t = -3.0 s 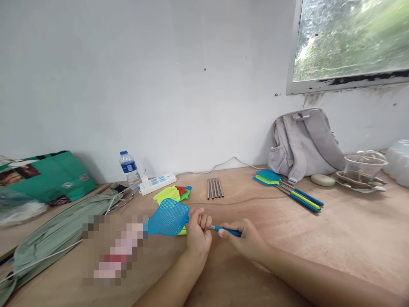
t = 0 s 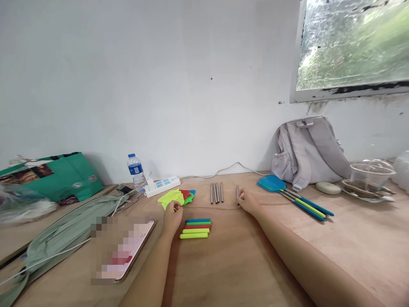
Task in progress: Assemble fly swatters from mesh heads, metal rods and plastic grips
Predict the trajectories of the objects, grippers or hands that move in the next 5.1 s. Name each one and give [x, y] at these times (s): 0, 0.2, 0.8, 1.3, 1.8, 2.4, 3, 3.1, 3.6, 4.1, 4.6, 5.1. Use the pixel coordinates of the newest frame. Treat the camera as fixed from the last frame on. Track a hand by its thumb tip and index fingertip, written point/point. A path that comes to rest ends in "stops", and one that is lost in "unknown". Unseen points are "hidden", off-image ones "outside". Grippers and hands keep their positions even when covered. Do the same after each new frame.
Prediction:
metal rod: [238, 194] [239, 193] [253, 185] [259, 215] [260, 220] [261, 226] [252, 221] [246, 221] [247, 226] [254, 218] [258, 208] [250, 207]
lime plastic grip: [194, 235] [194, 235] [200, 237] [218, 230] [224, 228] [235, 233] [231, 228] [224, 227] [224, 230] [237, 228] [246, 224] [250, 228]
left hand: [181, 208]/[182, 207] [191, 217]/[194, 215] [206, 240]/[206, 241] [226, 226]/[228, 230] [230, 228]/[234, 228] [241, 236]/[246, 232] [234, 230]/[239, 230] [230, 228]/[234, 225] [232, 233]/[236, 227] [238, 233]/[243, 223] [176, 209]/[170, 196] [178, 211]/[177, 206]
right hand: [238, 199]/[238, 196] [240, 194]/[242, 192] [244, 186]/[249, 188] [253, 208]/[248, 213] [260, 208]/[250, 221] [245, 222]/[238, 229] [242, 216]/[246, 231] [247, 211]/[253, 227] [248, 220]/[258, 230] [238, 216]/[245, 227] [248, 208]/[252, 213] [245, 214]/[247, 214]

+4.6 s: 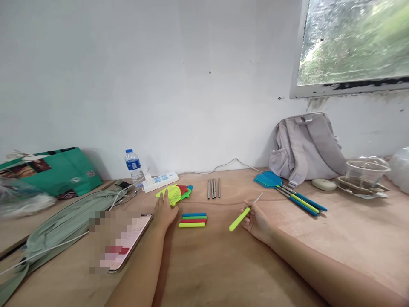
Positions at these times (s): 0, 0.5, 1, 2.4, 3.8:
metal rod: [253, 204] [245, 203] [243, 204] [230, 203] [236, 207]
lime plastic grip: [240, 219] [244, 222] [244, 224] [247, 210] [256, 209]
lime mesh swatter head: [170, 194] [174, 197] [176, 198] [184, 195] [203, 205]
left hand: [174, 205]/[167, 191] [176, 206]/[174, 202] [177, 205]/[178, 198] [181, 193]/[181, 192] [209, 209]/[205, 206]
right hand: [244, 203]/[247, 209] [241, 209]/[243, 209] [241, 210]/[242, 210] [241, 211]/[237, 206] [247, 212]/[241, 209]

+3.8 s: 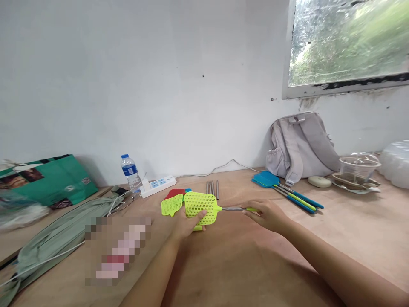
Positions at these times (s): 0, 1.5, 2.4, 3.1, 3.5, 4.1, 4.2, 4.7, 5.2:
metal rod: [235, 209] [280, 188] stops
lime plastic grip: [254, 210] [298, 200] stops
lime mesh swatter head: [201, 208] [264, 178] stops
metal rod: [217, 189] [217, 189] [217, 189] [224, 192] [234, 193] [208, 213] [209, 213] [211, 212] [215, 213]
lime mesh swatter head: [171, 205] [172, 202] [171, 205] [173, 203] [174, 200] [176, 196] [179, 194] [175, 192] [181, 193]
left hand: [208, 212]/[204, 210] [177, 206]/[179, 207] [201, 232]/[198, 231] [179, 211]/[170, 206] unknown
right hand: [245, 213]/[240, 210] [274, 193]/[269, 190] [219, 200]/[218, 196] [228, 198]/[227, 196] [236, 194]/[231, 194] [216, 218]/[217, 225] [216, 218]/[217, 225] stops

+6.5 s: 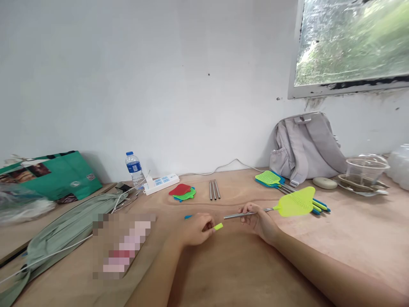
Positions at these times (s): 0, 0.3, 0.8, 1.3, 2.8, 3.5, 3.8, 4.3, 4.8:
metal rod: [248, 213] [249, 214] [256, 219] [264, 225] [288, 193] stops
lime mesh swatter head: [296, 203] [300, 205] [297, 211] [305, 216] [270, 180] stops
lime plastic grip: [214, 229] [217, 224] [230, 226] [240, 233] [321, 207] stops
metal rod: [218, 189] [218, 189] [218, 189] [218, 189] [218, 189] [218, 190] [223, 191] [246, 198] [267, 216]
red plastic grip: [197, 223] [197, 223] [197, 223] [197, 223] [197, 223] [201, 222] [206, 226] [225, 220] [227, 226]
left hand: [214, 231]/[212, 232] [217, 227]/[218, 228] [232, 228]/[233, 227] [244, 238]/[243, 237] [184, 206]/[187, 207] [204, 225]/[203, 224] [211, 232]/[209, 229] [227, 221]/[226, 225] [232, 227]/[231, 228]
right hand: [247, 209]/[247, 214] [253, 203]/[249, 216] [246, 216]/[240, 220] [248, 223]/[243, 232] [283, 195]/[279, 193] [220, 199]/[220, 199] [228, 199]/[228, 196] [245, 204]/[242, 206] [259, 208]/[248, 219]

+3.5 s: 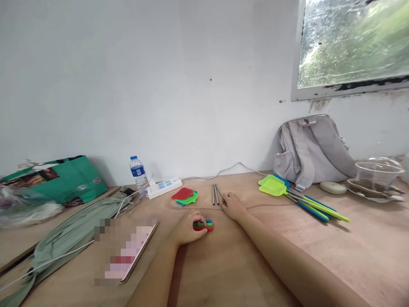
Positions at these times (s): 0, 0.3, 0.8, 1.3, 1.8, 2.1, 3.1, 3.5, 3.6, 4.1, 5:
metal rod: [220, 194] [226, 196] [249, 204] [271, 224] [274, 235] [272, 234] [269, 227] [273, 212] [269, 209] [251, 203] [244, 202]
red plastic grip: [203, 229] [208, 233] [227, 227] [229, 233] [242, 241] [244, 242] [247, 236] [256, 218] [257, 219] [254, 223] [254, 225]
red mesh swatter head: [183, 194] [183, 194] [183, 194] [183, 194] [183, 194] [183, 194] [183, 194] [183, 194] [183, 194] [186, 195] [192, 203]
left hand: [207, 230]/[206, 229] [214, 238]/[212, 235] [230, 227]/[229, 232] [235, 233]/[234, 235] [249, 243]/[247, 243] [251, 244]/[248, 246] [246, 242]/[243, 235] [181, 207]/[183, 199] [177, 207]/[180, 197] [185, 206]/[188, 197] [189, 204]/[184, 200]
right hand: [223, 204]/[223, 203] [232, 204]/[232, 201] [248, 210]/[246, 211] [263, 215]/[252, 226] [249, 230]/[242, 229] [246, 230]/[244, 235] [242, 228]/[246, 239] [249, 215]/[253, 218] [249, 215]/[252, 218] [244, 221]/[248, 222] [242, 214]/[246, 217]

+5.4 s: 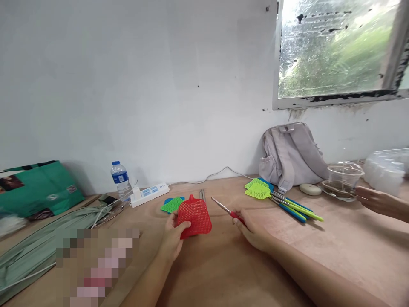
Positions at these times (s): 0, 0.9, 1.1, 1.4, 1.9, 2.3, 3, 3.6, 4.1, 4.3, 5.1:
metal rod: [223, 207] [220, 217] [220, 218] [223, 220] [229, 227] [227, 216] [271, 198] [268, 201] stops
red plastic grip: [240, 220] [241, 223] [241, 223] [244, 221] [247, 227] [246, 218] [285, 206] [289, 212] stops
red mesh swatter head: [194, 217] [188, 222] [188, 222] [189, 224] [195, 228] [196, 212] [251, 190] [247, 193] stops
metal rod: [204, 195] [204, 195] [204, 195] [204, 195] [204, 195] [204, 195] [204, 195] [204, 195] [208, 207] [220, 204] [231, 224]
green plastic grip: [185, 234] [185, 234] [185, 234] [185, 234] [185, 234] [185, 234] [185, 234] [188, 234] [191, 243] [200, 249] [205, 239]
left hand: [192, 220]/[183, 211] [186, 213]/[183, 209] [186, 213]/[183, 208] [194, 220]/[190, 214] [202, 228]/[199, 220] [179, 211]/[177, 206] [176, 221]/[178, 219] [185, 234]/[191, 232] [193, 246]/[200, 241] [204, 249]/[207, 249] [210, 239]/[212, 239]
right hand: [234, 220]/[233, 220] [236, 225]/[233, 223] [235, 226]/[231, 224] [241, 223]/[236, 223] [241, 229]/[237, 231] [244, 219]/[236, 215] [280, 204]/[278, 207] [211, 219]/[206, 212] [216, 206]/[218, 207] [225, 206]/[225, 209] [236, 216]/[227, 225]

